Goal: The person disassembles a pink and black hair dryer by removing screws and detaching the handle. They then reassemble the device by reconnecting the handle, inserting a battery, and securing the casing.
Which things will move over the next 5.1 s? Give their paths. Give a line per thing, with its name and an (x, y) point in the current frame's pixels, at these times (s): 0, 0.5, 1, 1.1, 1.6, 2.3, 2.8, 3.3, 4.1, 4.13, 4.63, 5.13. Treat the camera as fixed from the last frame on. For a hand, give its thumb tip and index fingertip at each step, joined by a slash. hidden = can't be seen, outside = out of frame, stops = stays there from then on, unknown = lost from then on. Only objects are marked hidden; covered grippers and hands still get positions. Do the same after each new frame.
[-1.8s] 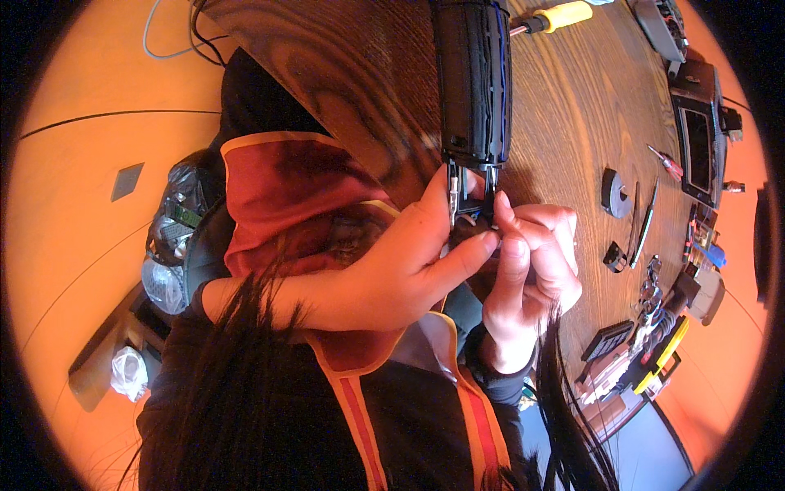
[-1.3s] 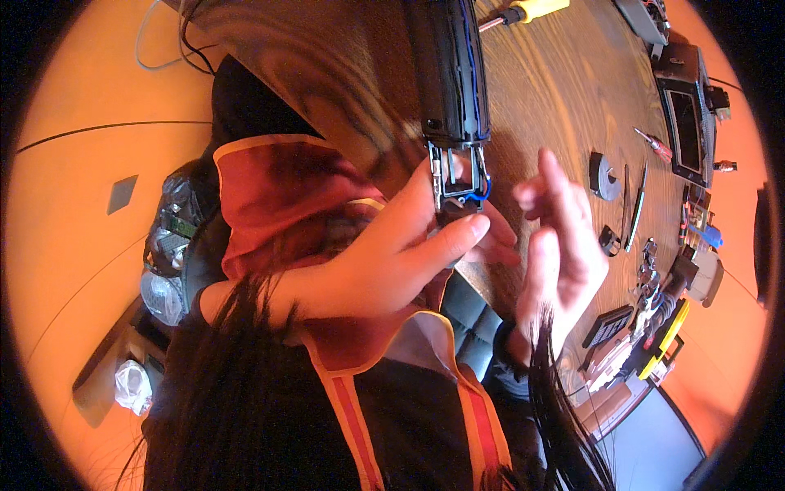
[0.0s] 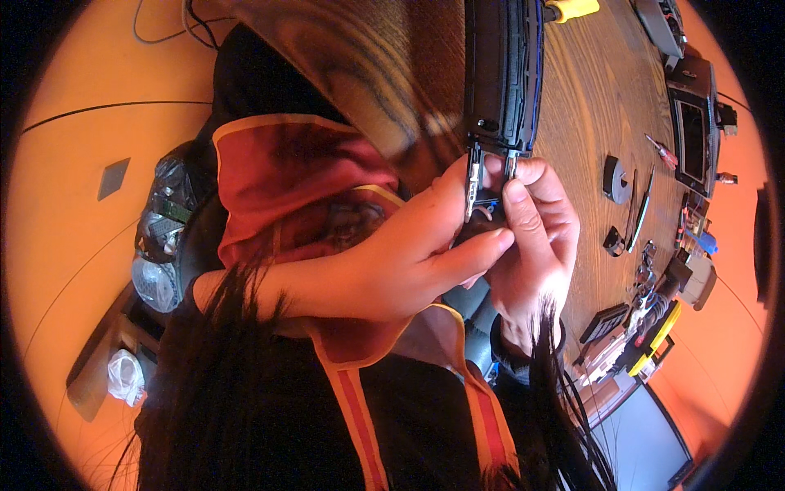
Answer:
left hand: (500, 241)/(509, 167) (512, 231)/(515, 164) (504, 229)/(511, 167) (505, 230)/(512, 166) (495, 249)/(499, 158) (500, 244)/(494, 154) (514, 244)/(510, 159) (501, 236)/(508, 175) (502, 232)/(510, 175) (503, 233)/(510, 176) (501, 241)/(500, 168) (501, 237)/(505, 164)
right hand: (517, 179)/(504, 171) (526, 172)/(500, 157) (513, 165)/(494, 164) (512, 168)/(495, 161) (470, 213)/(494, 149) (483, 181)/(500, 162) (507, 202)/(498, 156) (515, 196)/(501, 158) (520, 188)/(505, 163) (523, 190)/(504, 165) (482, 141)/(540, 71) (467, 154)/(536, 60)

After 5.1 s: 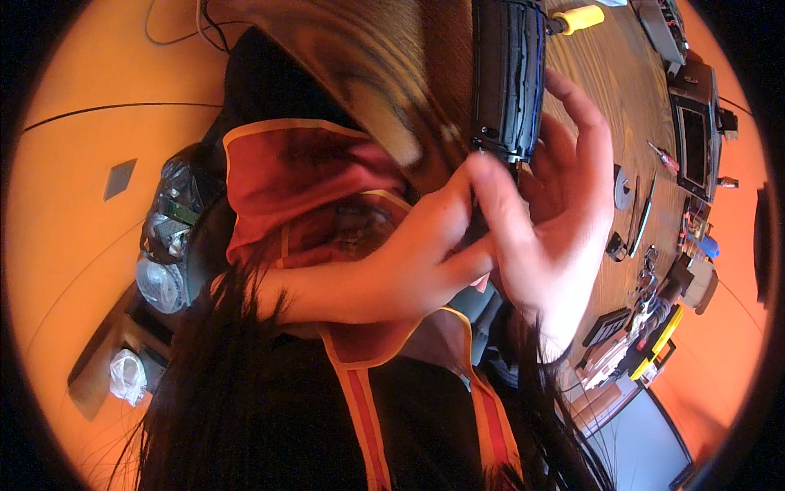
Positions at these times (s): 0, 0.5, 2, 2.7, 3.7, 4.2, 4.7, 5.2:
pink and black hair dryer: (508, 68) (511, 70) (503, 49) (512, 48) (486, 41) (467, 39) outside outside
left hand: (509, 242)/(513, 172) (512, 242)/(516, 164) (508, 223)/(508, 190) (508, 226)/(510, 199) (491, 218)/(492, 197) (476, 216)/(484, 182) (432, 175)/(469, 201) (421, 174)/(454, 160)
right hand: (479, 163)/(545, 73) (487, 141)/(542, 82) (519, 24)/(535, 42) (492, 95)/(546, 59) (540, 210)/(541, 176) (491, 180)/(449, 174) (570, 251)/(587, 231) (600, 249)/(619, 248)

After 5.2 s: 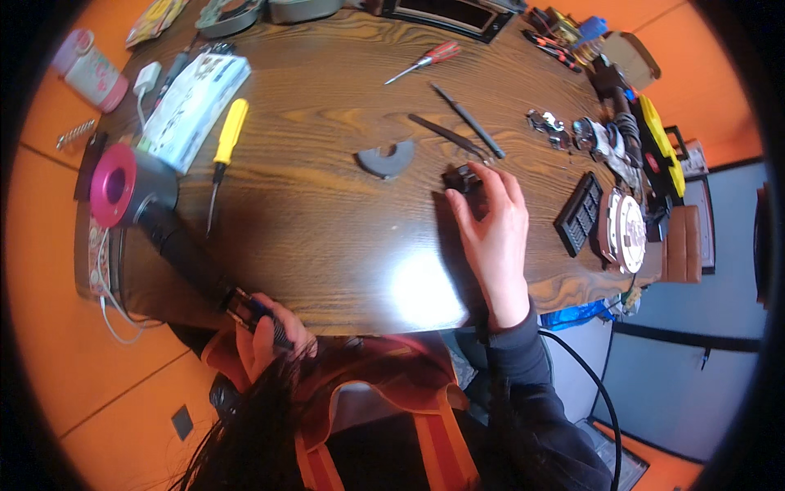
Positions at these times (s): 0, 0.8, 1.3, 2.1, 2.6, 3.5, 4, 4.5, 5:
pink and black hair dryer: (169, 233) (194, 240) (206, 228) (201, 233) (206, 231) (207, 237) (218, 232) stops
black slotted plastic cover: (461, 178) (426, 194) (273, 279) (265, 305) (271, 300) (268, 299) (284, 302) (316, 313) (323, 309)
left hand: (256, 320)/(268, 294) (231, 312)/(290, 287) (272, 303)/(289, 280) (248, 311)/(293, 285) (298, 311)/(290, 283) (291, 308)/(291, 284) (313, 309)/(304, 283) (354, 317)/(334, 278) (317, 353)/(297, 325)
right hand: (458, 197)/(477, 171) (428, 215)/(442, 175) (298, 306)/(271, 247) (295, 322)/(250, 283) (298, 314)/(279, 299) (297, 310)/(274, 295) (301, 313)/(289, 274) (302, 310)/(283, 272) (305, 296)/(285, 265)

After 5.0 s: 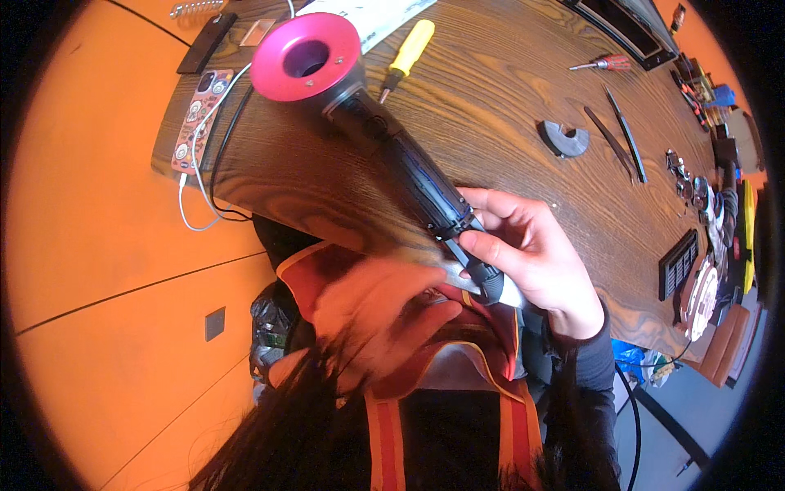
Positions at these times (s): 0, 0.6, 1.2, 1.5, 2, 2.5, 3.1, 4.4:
pink and black hair dryer: (383, 137) (378, 138) (376, 143) (367, 140) (375, 135) (398, 120) stops
black slotted plastic cover: (473, 260) (494, 273) (485, 273) (483, 270) (488, 260) (519, 244) (518, 246) (602, 232)
left hand: (455, 304)/(452, 268) (484, 289)/(509, 233) (472, 291)/(493, 247) (465, 287)/(491, 241) (463, 278)/(499, 229) (476, 243)/(516, 204) (481, 239)/(514, 199) (477, 247)/(526, 186)
right hand: (462, 240)/(443, 200) (491, 256)/(492, 214) (490, 289)/(480, 245) (486, 284)/(477, 248) (489, 279)/(496, 218) (525, 272)/(526, 224) (500, 271)/(526, 225) (581, 262)/(594, 221)

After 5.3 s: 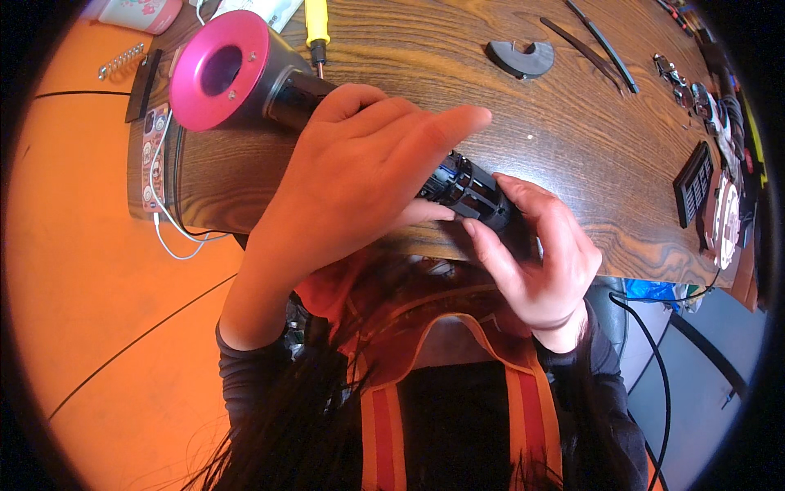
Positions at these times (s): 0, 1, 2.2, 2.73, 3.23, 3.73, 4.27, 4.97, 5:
pink and black hair dryer: (300, 101) (301, 99) (292, 99) (287, 101) (285, 99) (305, 107) (349, 141) stops
black slotted plastic cover: (483, 196) (480, 197) (474, 196) (472, 204) (518, 145) stops
left hand: (436, 201)/(478, 117) (442, 202)/(478, 120) (421, 198)/(441, 146) (418, 197)/(439, 145) (405, 194)/(429, 142) (399, 196)/(424, 128) (422, 258)/(422, 245) (463, 253)/(463, 226) (466, 258)/(467, 229)
right hand: (476, 224)/(510, 186) (484, 225)/(500, 163) (477, 228)/(494, 173) (478, 231)/(488, 179) (524, 175)/(541, 136) (531, 236)/(543, 212) (499, 274)/(505, 273) (485, 264)/(479, 240) (484, 267)/(477, 243)

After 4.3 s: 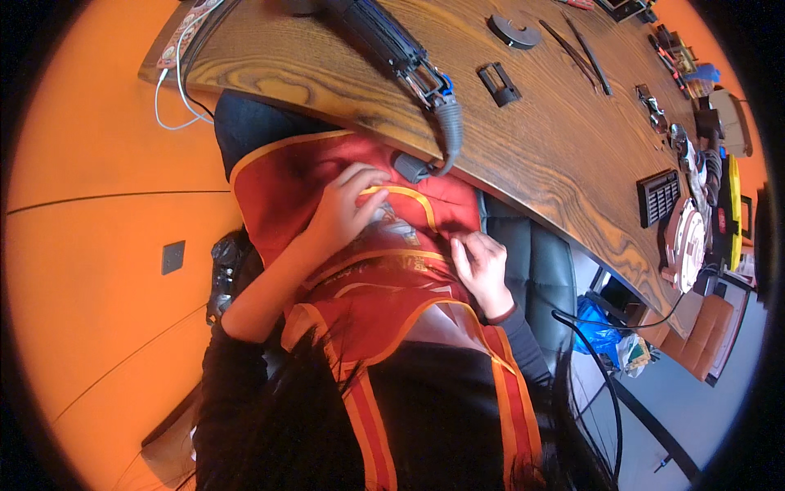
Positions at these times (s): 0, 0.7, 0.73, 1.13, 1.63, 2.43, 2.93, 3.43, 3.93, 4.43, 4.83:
pink and black hair dryer: (362, 22) (362, 22) (362, 22) (362, 22) (362, 22) (261, 146) (260, 149) (243, 180) (182, 213) (348, 19) (418, 15)
silver handle sleeve: (411, 167) (411, 167) (411, 167) (411, 167) (410, 198) (402, 198) (398, 202) (398, 202) hidden hidden hidden
grey mesh filter cover: hidden (422, 206) (421, 207) (450, 248) (453, 254) (438, 239) (438, 239) (438, 239) hidden hidden hidden
small black button cap: hidden hidden hidden hidden hidden (388, 160) (394, 161) hidden hidden hidden (513, 67)
left hand: (382, 194)/(385, 181) (421, 211)/(428, 182) (423, 215)/(431, 185) (445, 268)/(454, 228) (453, 276)/(456, 238) (323, 136)/(290, 134) (321, 137)/(287, 133) (309, 164)/(287, 158) (294, 210)/(230, 171) (398, 84)/(371, 52) (457, 78)/(413, 39)
right hand: (452, 239)/(457, 241) (440, 222)/(440, 190) (439, 223)/(438, 192) (475, 254)/(470, 225) (451, 208)/(442, 177) (425, 206)/(416, 185) (405, 162)/(394, 146) (400, 191)/(399, 186) (358, 232)/(344, 199) (397, 207)/(397, 187) (516, 125)/(518, 107)

